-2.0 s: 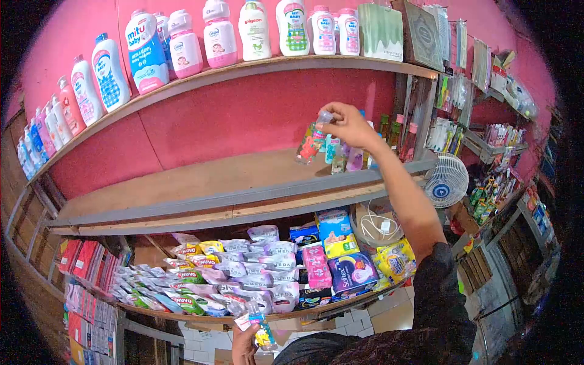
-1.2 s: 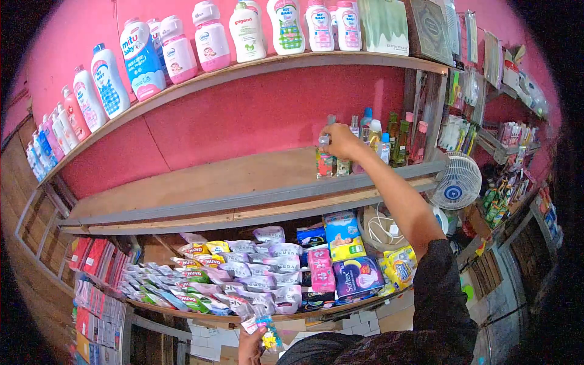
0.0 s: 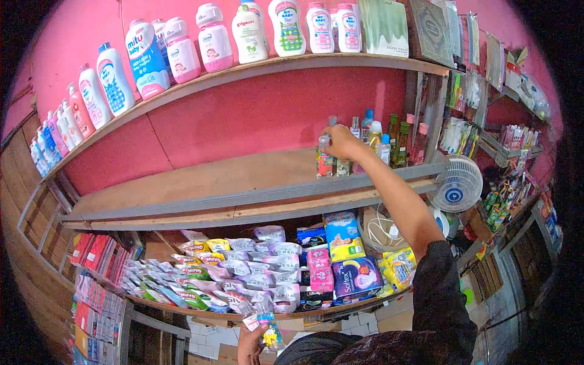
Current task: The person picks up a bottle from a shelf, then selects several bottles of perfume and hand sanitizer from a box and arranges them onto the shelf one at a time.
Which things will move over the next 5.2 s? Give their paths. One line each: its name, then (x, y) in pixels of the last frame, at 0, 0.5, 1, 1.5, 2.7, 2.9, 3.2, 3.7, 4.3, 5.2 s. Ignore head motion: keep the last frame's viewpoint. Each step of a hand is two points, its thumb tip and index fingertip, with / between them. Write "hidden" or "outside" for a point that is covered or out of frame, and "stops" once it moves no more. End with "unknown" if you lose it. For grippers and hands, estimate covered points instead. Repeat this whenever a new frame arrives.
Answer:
sanitizer bottle with blue and yellow label: (270, 331) (273, 321) (299, 292) (321, 275) (328, 278) (346, 257) (374, 161) (323, 112) (312, 135) (316, 146)
clear sanitizer bottle with red and green label: (251, 320) (253, 309) (277, 280) (293, 296) (296, 303) (297, 306) (293, 316) (274, 305) (253, 285) (257, 285)
left hand: (266, 325)/(259, 314) (270, 314)/(261, 302) (299, 288)/(292, 276) (311, 299)/(306, 288) (319, 306)/(305, 296) (316, 303)/(307, 297) (306, 310)/(303, 308) (285, 299)/(284, 297) (263, 281)/(262, 280) (267, 281)/(266, 280)
right hand: (326, 149)/(325, 136) (323, 167)/(324, 147) (305, 272)/(297, 258) (334, 252)/(324, 240) (333, 264)/(330, 251) (353, 243)/(351, 225) (385, 148)/(388, 129) (329, 103)/(334, 91) (314, 124)/(321, 116) (321, 136)/(324, 129)

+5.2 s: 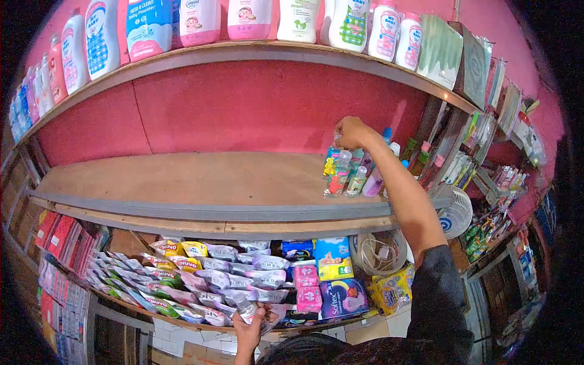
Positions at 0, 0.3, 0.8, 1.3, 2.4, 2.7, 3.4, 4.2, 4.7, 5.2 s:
clear sanitizer bottle with red and green label: (249, 312) (249, 314) (251, 317) (286, 297) (328, 265) (335, 121) (323, 144) (324, 149) (325, 148) (356, 142)
left hand: (261, 309)/(259, 307) (260, 311)/(260, 308) (262, 314)/(261, 310) (268, 279)/(298, 284) (277, 296)/(288, 291) (258, 313)/(262, 311) (249, 306)/(251, 304) (251, 304)/(253, 302) (256, 307)/(257, 306) (287, 320)/(284, 317)
right hand: (337, 148)/(341, 140) (336, 148)/(340, 140) (336, 145)/(337, 135) (305, 252)/(296, 228) (340, 237)/(329, 225) (357, 116)/(355, 105) (331, 131)/(334, 130) (331, 135)/(333, 134) (329, 132)/(337, 130) (352, 183)/(347, 165)

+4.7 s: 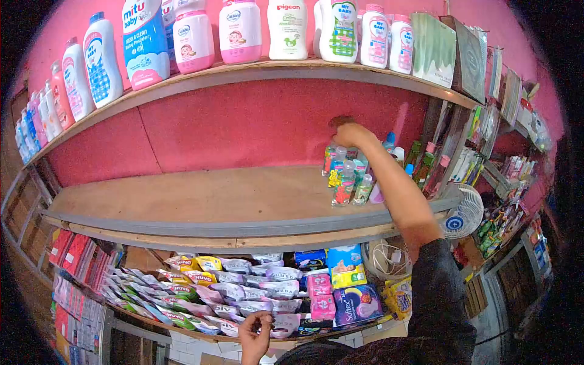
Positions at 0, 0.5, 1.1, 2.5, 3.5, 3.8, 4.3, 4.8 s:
clear sanitizer bottle with red and green label: (329, 159) (355, 154) hidden hidden hidden hidden hidden hidden
left hand: (269, 317)/(270, 316) (299, 329)/(297, 326) outside outside unknown
right hand: (332, 143)/(341, 140) (354, 194)/(348, 177) (306, 362)/(296, 355) outside outside unknown

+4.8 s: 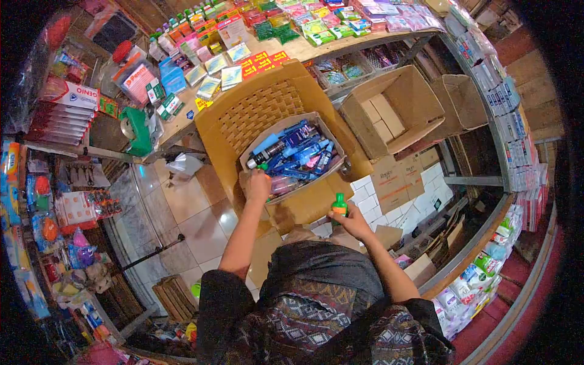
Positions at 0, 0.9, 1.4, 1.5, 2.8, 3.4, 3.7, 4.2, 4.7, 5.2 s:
small green bottle: (339, 203) (323, 213) (326, 215) (325, 215) (335, 213) (344, 221) (346, 222) (348, 218) (363, 220) (400, 247)
small orange bottle: (339, 211) (315, 202) (319, 203) (319, 204) hidden hidden hidden hidden (358, 206) (391, 226)
small green bottle: hidden hidden hidden hidden (320, 208) (330, 215) (332, 216) (335, 210) (352, 208) (388, 230)
small green bottle: hidden hidden hidden hidden hidden hidden hidden (273, 173) (339, 193) (380, 228)
left hand: (266, 177)/(264, 175) (270, 182)/(263, 181) (265, 181)/(260, 176) (266, 181)/(263, 179) (322, 200)/(320, 193) (267, 173)/(265, 162) (265, 168)/(265, 164) (267, 167)/(264, 164) (356, 205)/(353, 189) (395, 229)/(393, 227)
right hand: (331, 214)/(332, 209) (317, 220)/(317, 212) (321, 220)/(319, 214) (321, 220)/(319, 214) (322, 214)/(323, 211) (332, 219)/(332, 218) (333, 221)/(333, 221) (336, 215)/(336, 215) (351, 216)/(351, 213) (398, 238)/(392, 238)

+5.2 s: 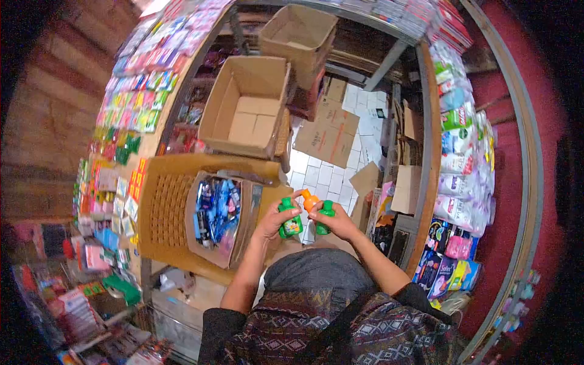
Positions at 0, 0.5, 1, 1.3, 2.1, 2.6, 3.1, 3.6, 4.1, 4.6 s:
small green bottle: (325, 217) (386, 209) (424, 216) (449, 218) (528, 248) hidden (546, 254) (533, 256) stops
small orange bottle: (310, 203) (385, 195) (436, 198) (461, 185) (484, 159) (497, 170) (497, 187) (511, 185) (506, 179) (515, 185)
small green bottle: (293, 219) (375, 201) hidden hidden hidden hidden hidden hidden hidden hidden
small green bottle: (284, 224) (367, 200) (427, 196) (456, 177) (480, 146) (492, 157) (494, 175) (508, 173) (502, 167) (512, 173)
left hand: (296, 213)/(298, 211) (383, 195)/(382, 191) (435, 193)/(429, 190) (463, 171)/(456, 174) (487, 143)/(482, 148) (500, 154)/(494, 158) (501, 175)/(497, 177) (514, 174)/(508, 176) (508, 168)/(505, 172) (517, 174)/(512, 177)
right hand: (312, 214)/(312, 215) (395, 186)/(387, 203) (440, 199)/(430, 208) (466, 208)/(457, 209) (539, 243)/(534, 245) unknown

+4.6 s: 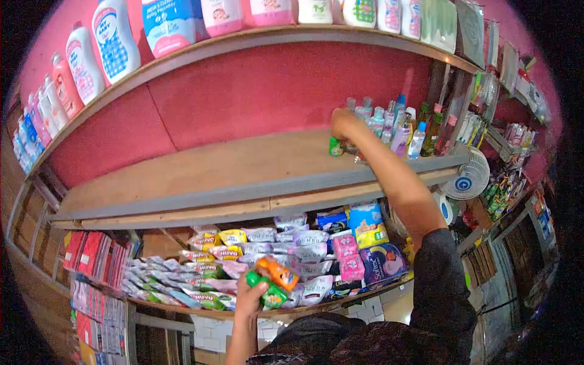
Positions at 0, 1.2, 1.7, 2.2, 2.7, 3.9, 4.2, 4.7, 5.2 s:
small orange bottle: (278, 274) (357, 191) (348, 193) (352, 138) (344, 151) stops
small green bottle: hidden (332, 255) (340, 245) (320, 258) (308, 265) (314, 264) (315, 259) (316, 221) (319, 144)
small green bottle: (267, 289) (323, 254) (327, 245) (307, 258) (296, 265) (302, 263) (303, 257) (314, 238) (279, 241)
left hand: (265, 284)/(266, 274) (334, 250)/(330, 243) (338, 235)/(334, 231) (317, 252)/(312, 247) (306, 261)/(302, 255) (315, 260)/(308, 253) (316, 256)/(309, 249) (329, 225)/(322, 223) (306, 234)/(299, 235)
right hand: (342, 136)/(341, 129) (344, 203)/(343, 178) (348, 184)/(344, 173) (349, 130)/(355, 123) (343, 145)/(348, 138) (345, 145)/(350, 136) (346, 144)/(350, 135) (310, 214)/(310, 203) (329, 128)/(330, 125)

